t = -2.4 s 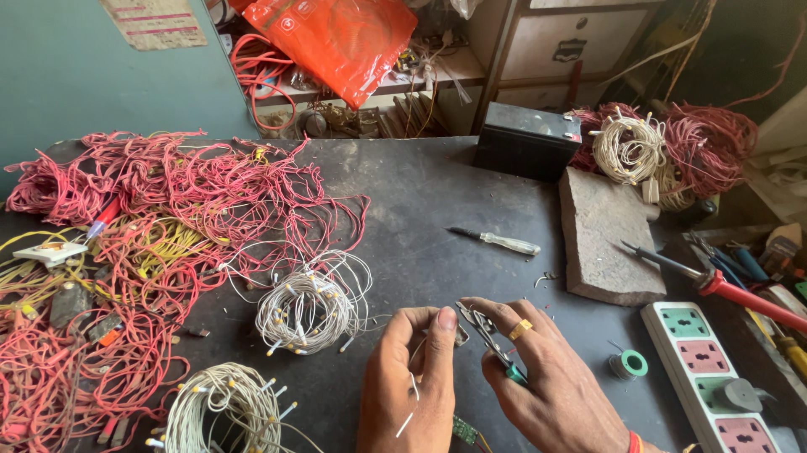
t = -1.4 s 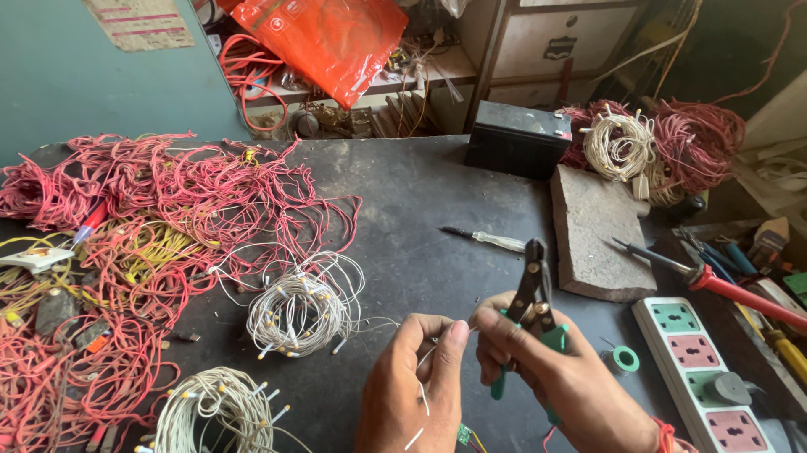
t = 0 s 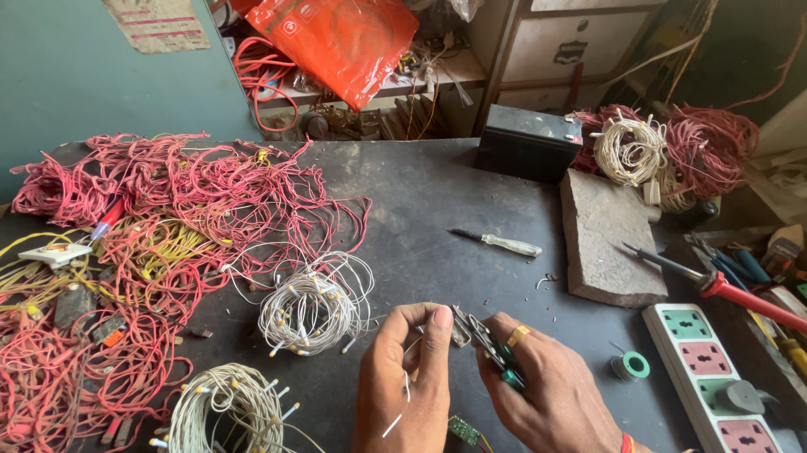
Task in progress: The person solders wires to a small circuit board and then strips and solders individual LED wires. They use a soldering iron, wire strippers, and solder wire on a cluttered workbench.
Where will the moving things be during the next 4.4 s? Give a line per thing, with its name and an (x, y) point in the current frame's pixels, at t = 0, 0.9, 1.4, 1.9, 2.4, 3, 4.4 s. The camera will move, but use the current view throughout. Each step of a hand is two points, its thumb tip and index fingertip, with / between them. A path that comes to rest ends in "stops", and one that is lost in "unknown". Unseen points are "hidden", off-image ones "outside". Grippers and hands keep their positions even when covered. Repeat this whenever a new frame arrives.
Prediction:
green-handled wire stripper: (490, 347) (532, 340) (493, 343) (488, 347) stops
thin white LED string wire: (414, 344) (429, 354) (412, 334) stops
left hand: (446, 310)/(451, 314) (467, 325)/(466, 339) (445, 321)/(449, 328) (454, 324)/(457, 330) (452, 326)/(451, 332) (451, 325)/(452, 329) (453, 328)/(455, 325)
right hand: (485, 358)/(494, 340) (484, 343)/(478, 328) (477, 359)/(485, 314) (478, 365)/(474, 309) (486, 372)/(489, 340) (487, 374)/(491, 315) (486, 383)/(485, 314)

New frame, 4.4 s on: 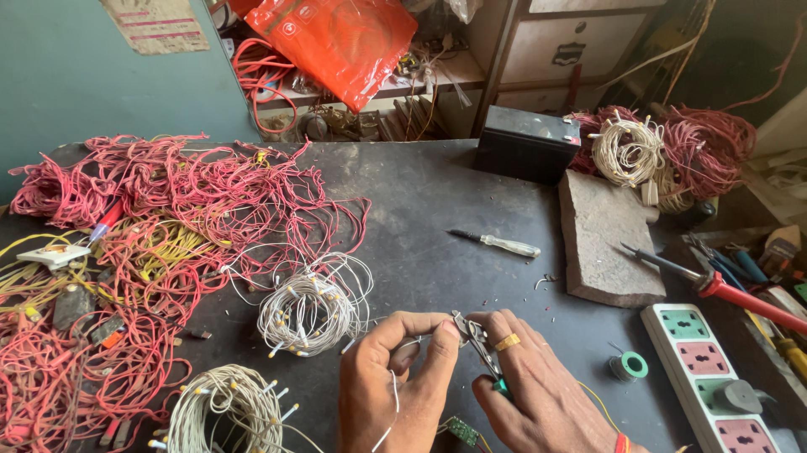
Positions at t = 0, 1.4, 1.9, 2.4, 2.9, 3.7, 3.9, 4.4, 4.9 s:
right hand: (486, 384)/(484, 314) (483, 378)/(493, 314) (486, 377)/(490, 350) (485, 380)/(488, 316) (485, 382)/(489, 321) (491, 412)/(484, 385) (495, 413)/(480, 382) (496, 411)/(492, 389) (482, 396)/(485, 326)

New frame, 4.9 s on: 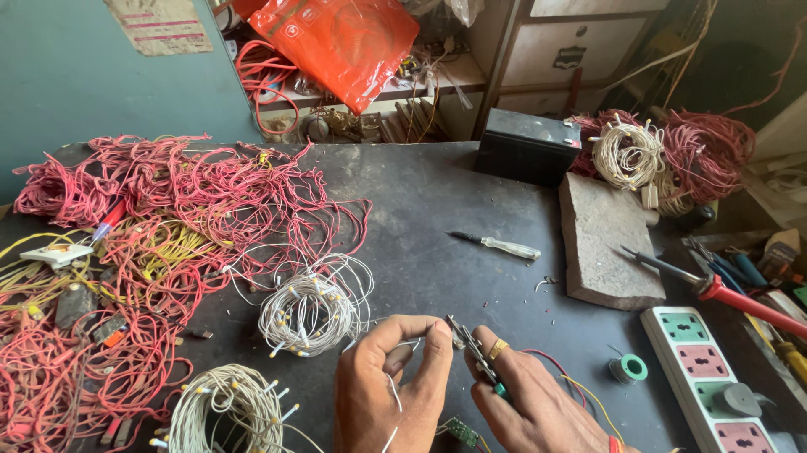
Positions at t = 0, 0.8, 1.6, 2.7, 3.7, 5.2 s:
green-handled wire stripper: (480, 359) (484, 361) (478, 359) (479, 359) (497, 371) (489, 348)
thin white LED string wire: (411, 342) (414, 340) (419, 340) (417, 338) (405, 336) (419, 309)
left hand: (448, 322)/(441, 327) (447, 326)/(446, 333) (447, 335)/(435, 324) (447, 326)/(441, 315) (421, 314)/(410, 305) (448, 307)/(447, 291)
right hand: (482, 398)/(485, 328) (493, 412)/(477, 377) (491, 415)/(490, 392) (480, 428)/(489, 426) (450, 403)/(464, 402) (497, 415)/(483, 389)

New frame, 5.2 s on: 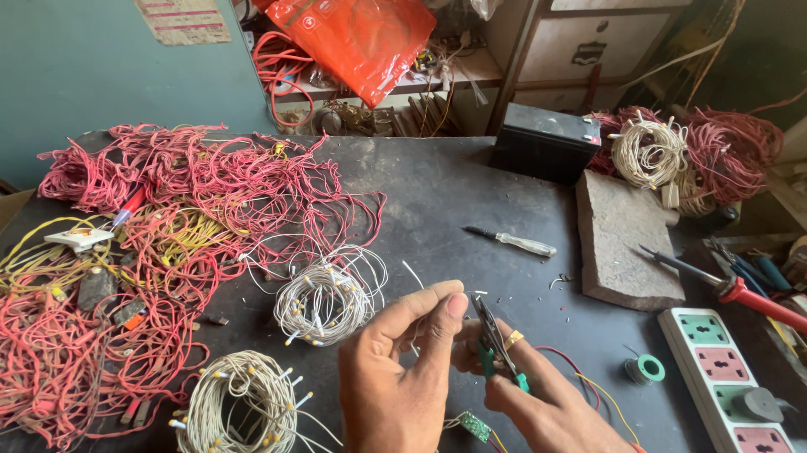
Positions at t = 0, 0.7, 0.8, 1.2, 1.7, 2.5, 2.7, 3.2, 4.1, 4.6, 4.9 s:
green-handled wire stripper: (498, 345) (501, 344) (501, 345) (501, 345) (501, 346) (498, 346) (508, 337) (550, 293) (512, 294) (514, 288) (514, 288)
thin white LED string wire: (431, 302) (436, 297) (436, 297) (438, 297) (439, 296) (435, 298) (431, 297) (411, 292) (432, 311) (431, 318) (417, 328)
left hand: (460, 301)/(459, 285) (470, 312)/(469, 287) (471, 311)/(469, 287) (473, 311)/(470, 287) (474, 312)/(472, 287) (473, 313)/(471, 290) (469, 312)/(467, 290) (441, 304)/(432, 289) (438, 332)/(429, 314) (422, 354)/(425, 336) (412, 359)/(415, 344)
right hand: (505, 411)/(491, 385) (495, 406)/(497, 390) (495, 403)/(490, 381) (492, 397)/(488, 365) (500, 393)/(502, 378) (497, 419)/(485, 382) (492, 401)/(484, 372) (534, 312)/(522, 282) (488, 308)/(510, 255) (473, 351)/(459, 327) (440, 360)/(437, 344)

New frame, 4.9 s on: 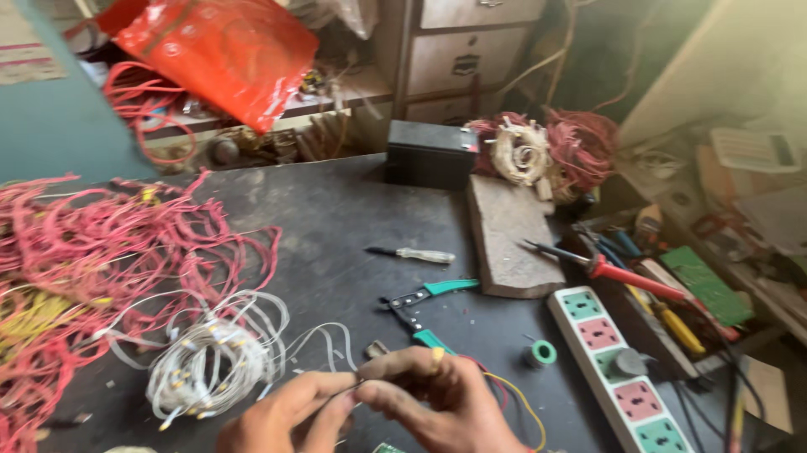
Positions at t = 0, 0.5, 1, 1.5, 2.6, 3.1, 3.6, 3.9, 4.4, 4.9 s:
thin white LED string wire: (345, 362) (357, 359) (349, 349) (350, 348) (357, 356) (358, 357) (345, 352) (345, 345) (333, 346) (335, 347)
green solder wire spool: (541, 354) (541, 354) (548, 349) (419, 358) (393, 363) (393, 366) (387, 363) stops
red-handled soldering iron: (605, 268) (605, 268) (605, 268) (605, 268) (605, 268) (605, 268) (605, 268) (605, 268) (602, 270) (637, 255)
left hand: (347, 395)/(349, 378) (367, 392)/(358, 380) (355, 371)/(347, 361) (352, 369)/(344, 359) (370, 378)/(358, 373) (372, 381)/(361, 376) (350, 377)/(340, 363) (348, 371)/(339, 358) (344, 373)/(336, 357) (342, 378)/(336, 362)
right hand: (371, 393)/(367, 376) (401, 369)/(394, 369) (535, 338)/(547, 313) (436, 375)/(420, 331) (403, 375)/(414, 331) (406, 383)/(411, 309) (531, 255)/(536, 277) (598, 251)/(598, 274) (628, 270)/(591, 270) (638, 254)/(625, 256)

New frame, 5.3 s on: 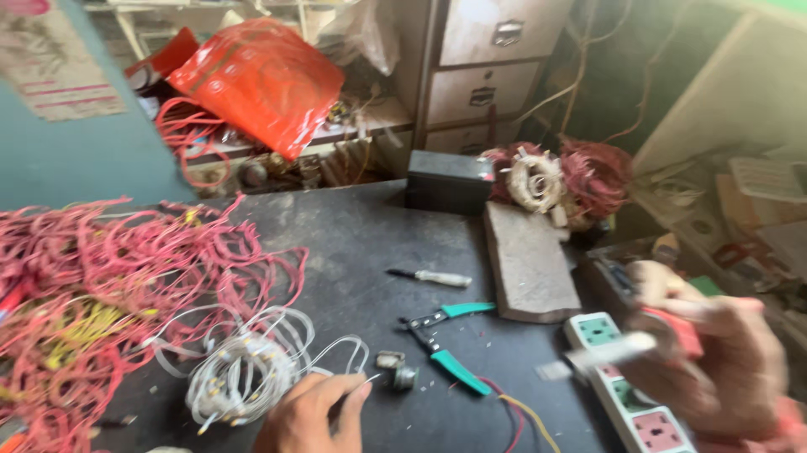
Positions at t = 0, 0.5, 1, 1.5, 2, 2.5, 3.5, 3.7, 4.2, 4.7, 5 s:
thin white LED string wire: (359, 362) (362, 368) (363, 367) (364, 364) (365, 366) (367, 365) (377, 363) (377, 357) (378, 341) stops
red-handled soldering iron: (662, 335) (665, 316) (667, 300) (576, 307) (556, 316) (558, 318) (534, 347) (538, 347) (541, 348) (533, 351) (522, 360)
small rectangular flux tray: (390, 360) (390, 360) (390, 360) (390, 360) (390, 360) (390, 360) (390, 360) (396, 355) (405, 349) stops
left hand: (369, 387)/(360, 370) (371, 397)/(363, 380) (372, 395)/(361, 377) (375, 393)/(365, 377) (381, 391)/(372, 376) (385, 389)/(377, 374) (399, 386)/(394, 378) (399, 380)/(393, 370) (407, 370)/(402, 369) (408, 367)/(402, 360) (408, 367)/(404, 360)
right hand: (680, 300)/(674, 333) (734, 330)/(705, 351) (675, 274)/(657, 277) (573, 300)/(573, 296) (551, 311)/(557, 304) (564, 311)/(556, 311) (558, 330)/(545, 359) (562, 329)/(547, 357) (564, 334)/(557, 359) (559, 332)/(554, 358) (553, 345)/(544, 355)

